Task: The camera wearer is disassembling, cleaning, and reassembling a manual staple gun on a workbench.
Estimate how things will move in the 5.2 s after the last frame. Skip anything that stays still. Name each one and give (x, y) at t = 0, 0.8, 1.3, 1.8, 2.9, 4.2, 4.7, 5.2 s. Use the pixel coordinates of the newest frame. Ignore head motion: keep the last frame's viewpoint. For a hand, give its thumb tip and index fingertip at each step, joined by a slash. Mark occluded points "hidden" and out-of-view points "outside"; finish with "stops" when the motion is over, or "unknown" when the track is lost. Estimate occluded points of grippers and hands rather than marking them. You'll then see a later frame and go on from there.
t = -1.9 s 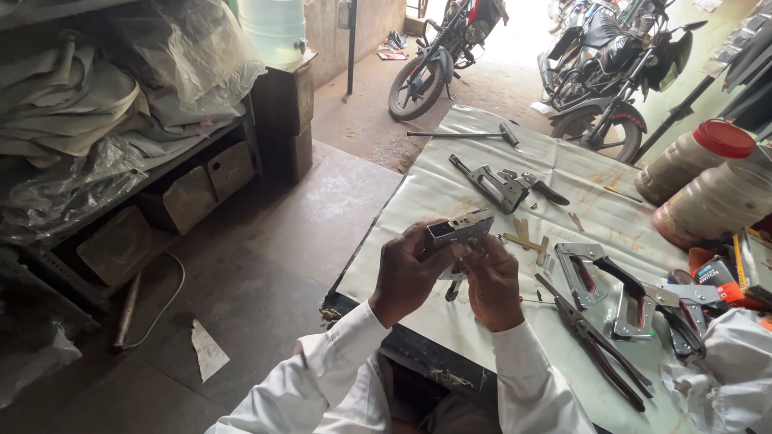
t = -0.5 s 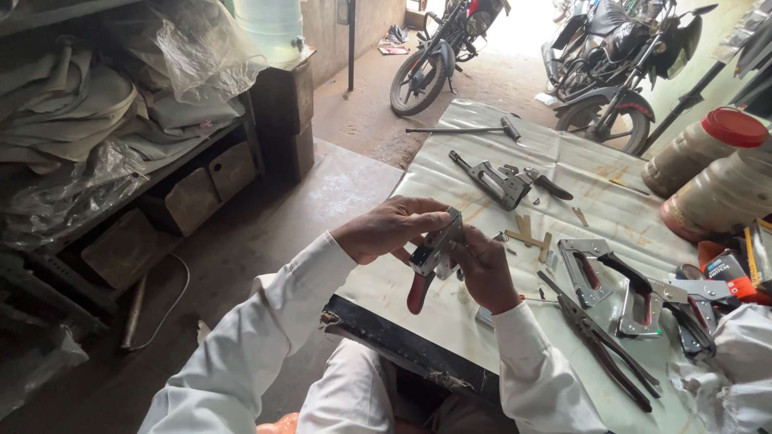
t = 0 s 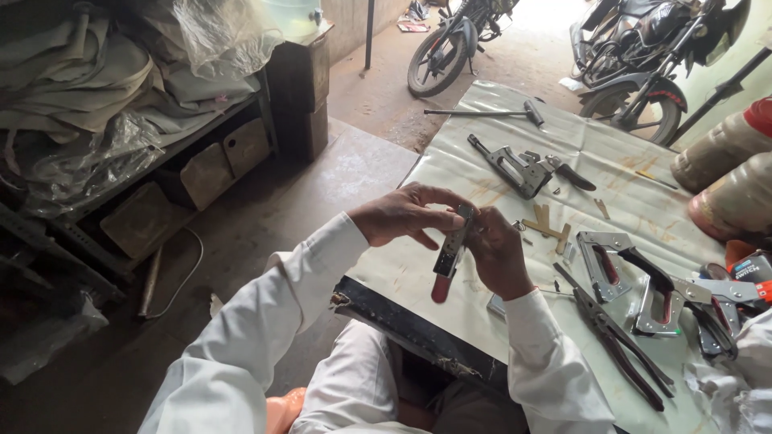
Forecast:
silver staple gun body with red-trimmed lever: (454, 245) (441, 243) (475, 255) (477, 246) (475, 249) (469, 259) (458, 263) (460, 267)
left hand: (457, 220)/(471, 212) (435, 217)/(449, 200) (470, 235)/(480, 220) (470, 222)/(477, 211) (465, 224)/(476, 222) (445, 239)/(463, 229) (423, 237)/(449, 229) (431, 243)/(454, 236)
right hand: (462, 229)/(463, 220) (451, 226)/(447, 210) (491, 248)/(496, 233) (477, 302)/(476, 291) (483, 297)/(477, 285) (475, 292)/(479, 275) (466, 294)/(470, 276) (461, 295)/(471, 281)

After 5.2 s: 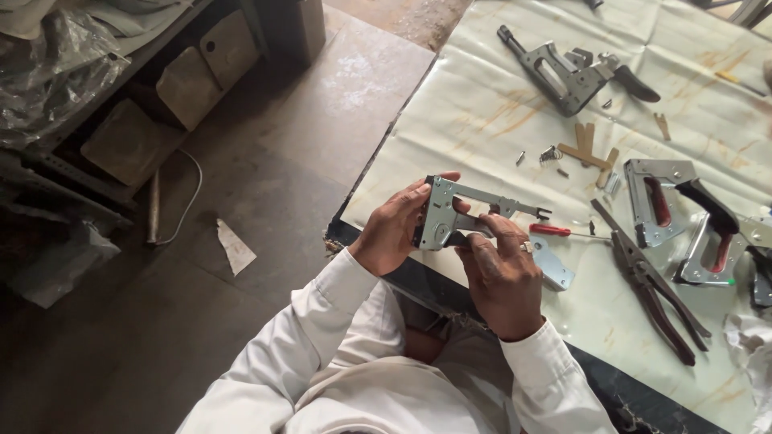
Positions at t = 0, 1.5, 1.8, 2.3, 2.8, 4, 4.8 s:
silver staple gun body with red-trimmed lever: (458, 216) (462, 205) (459, 198) (459, 192) (459, 192) (476, 159) (476, 153)
left hand: (424, 186)/(455, 175) (441, 211)/(457, 181) (442, 211)/(451, 179) (447, 217)/(449, 179) (443, 216)/(443, 179) (459, 159)/(446, 133) (459, 159)/(455, 133)
right hand: (458, 249)/(471, 234) (477, 235)/(483, 214) (463, 246)/(473, 215) (465, 251)/(479, 213) (462, 248)/(477, 210) (498, 184)/(510, 158) (497, 181)/(513, 152)

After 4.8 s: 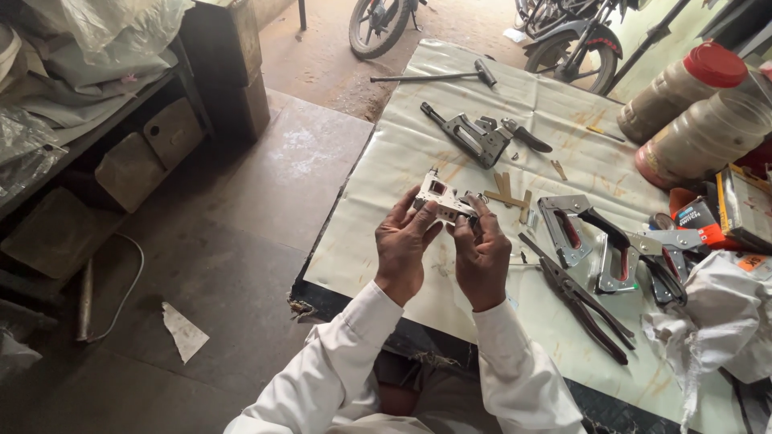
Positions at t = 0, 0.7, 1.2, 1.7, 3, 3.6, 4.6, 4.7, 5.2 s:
silver staple gun body with red-trimmed lever: (442, 200) (453, 206) (447, 209) (444, 214) (441, 218) (441, 218) (436, 218) (435, 219) (428, 224)
left hand: (429, 206)/(422, 186) (432, 216)/(431, 193) (421, 220)/(428, 207) (421, 229)/(424, 212) (418, 233)/(420, 218) (422, 236)/(423, 219) (414, 232)/(417, 214) (408, 227)/(408, 208) (413, 224)/(418, 227)
right hand: (463, 221)/(471, 197) (474, 226)/(479, 203) (474, 229)/(477, 203) (472, 233)/(473, 205) (469, 237)/(469, 209) (471, 238)/(469, 209) (476, 232)/(466, 206) (476, 231)/(465, 207) (470, 233)/(458, 210)

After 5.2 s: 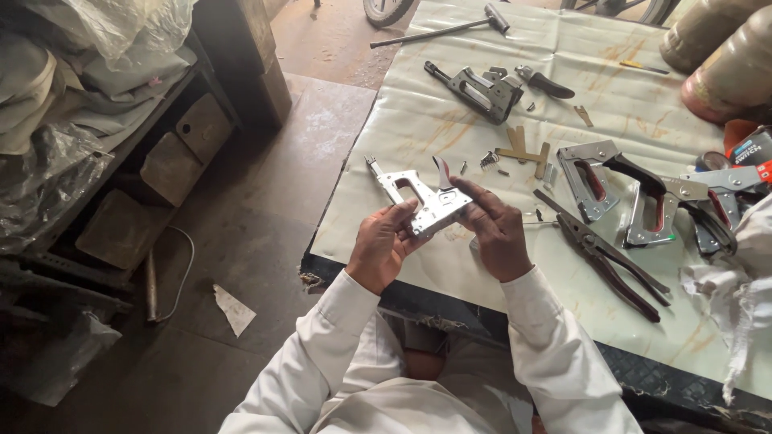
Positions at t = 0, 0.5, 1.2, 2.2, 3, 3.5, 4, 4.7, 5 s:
gray metal staple gun cover: (475, 248) (475, 248) (501, 248) (447, 253) (450, 247) (435, 265) (458, 248) (458, 237) (474, 246)
left hand: (408, 202)/(417, 204) (407, 204)/(414, 208) (392, 205)/(399, 205) (395, 209)/(403, 207) (397, 208)/(403, 205) (400, 209)/(406, 209) stops
right hand: (469, 206)/(455, 182) (476, 202)/(464, 182) (501, 270)/(518, 245) (489, 256)/(487, 235) (463, 259)/(479, 237) (450, 280)/(451, 256) (479, 240)/(468, 229) (480, 231)/(470, 222) (492, 233)/(484, 225)

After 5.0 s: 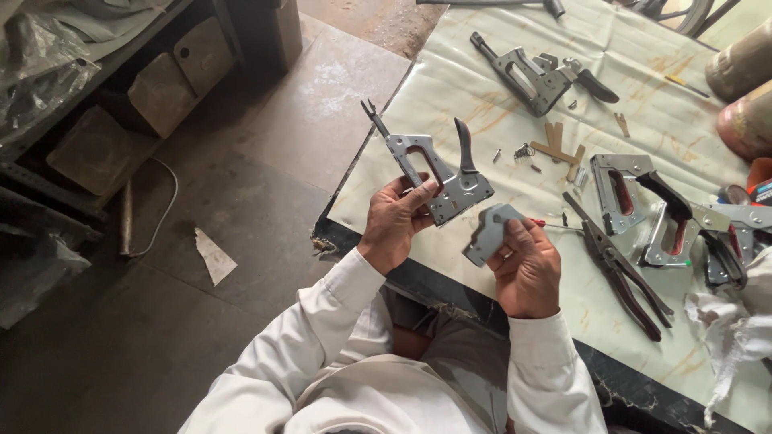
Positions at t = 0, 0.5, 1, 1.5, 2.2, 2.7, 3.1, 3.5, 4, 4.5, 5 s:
silver staple gun body with red-trimmed lever: (439, 178) (441, 179) (442, 181) (440, 181) (443, 180) (444, 178) (443, 179) (439, 179) (439, 188) (432, 193) (455, 195)
gray metal staple gun cover: (491, 233) (497, 260) (480, 243) (484, 241) (471, 230) (467, 225) (467, 226) (483, 239) (524, 232) (551, 264) (582, 260)
small flat metal striker plate: hidden hidden hidden hidden hidden hidden (440, 245) (462, 260) (491, 251) (496, 246) (496, 246)
left hand: (427, 183)/(433, 178) (430, 184)/(434, 180) (429, 185)/(434, 180) (428, 186)/(433, 180) (428, 185)/(433, 178) (428, 185)/(435, 179) (428, 185)/(433, 180) (428, 182)/(433, 179) (434, 185)/(439, 190) (419, 209)/(417, 199) (439, 244)/(437, 200)
right hand: (514, 223)/(505, 213) (526, 253)/(497, 234) (518, 239)/(499, 243) (523, 228)/(499, 231) (502, 210)/(487, 213) (499, 209)/(485, 212) (500, 209)/(486, 213) (511, 218)/(501, 223) (538, 211)/(546, 213) (578, 244)/(582, 245) (466, 275)/(483, 250)

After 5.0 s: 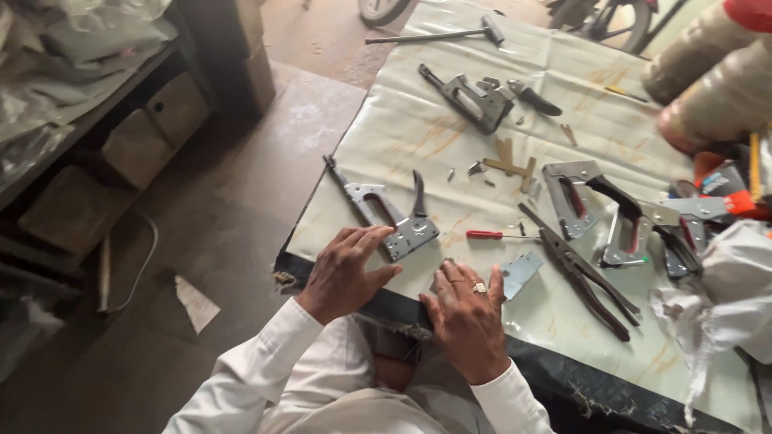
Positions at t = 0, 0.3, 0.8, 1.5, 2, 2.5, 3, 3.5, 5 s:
silver staple gun body with red-trimmed lever: (392, 222) (392, 222) (392, 222) (392, 222) (392, 222) (392, 222) (392, 222) (392, 222) (413, 213)
small flat metal striker plate: (444, 266) (444, 266) hidden hidden hidden hidden (444, 258) (440, 254) (429, 245)
left hand: (397, 270)/(390, 227) (403, 267)/(397, 228) (394, 271)/(389, 239) (397, 270)/(394, 234) (403, 266)/(398, 231) (414, 273)/(410, 232) (424, 267)/(417, 258) (425, 267)/(416, 266) (422, 258)/(413, 226)
right hand: (427, 298)/(441, 271) (457, 293)/(453, 270) (463, 277)/(468, 272) (482, 269)/(474, 258) (473, 274)/(471, 266) (480, 244)/(474, 227) (462, 252)/(458, 247) (460, 246)/(455, 241) (445, 245)/(438, 234)

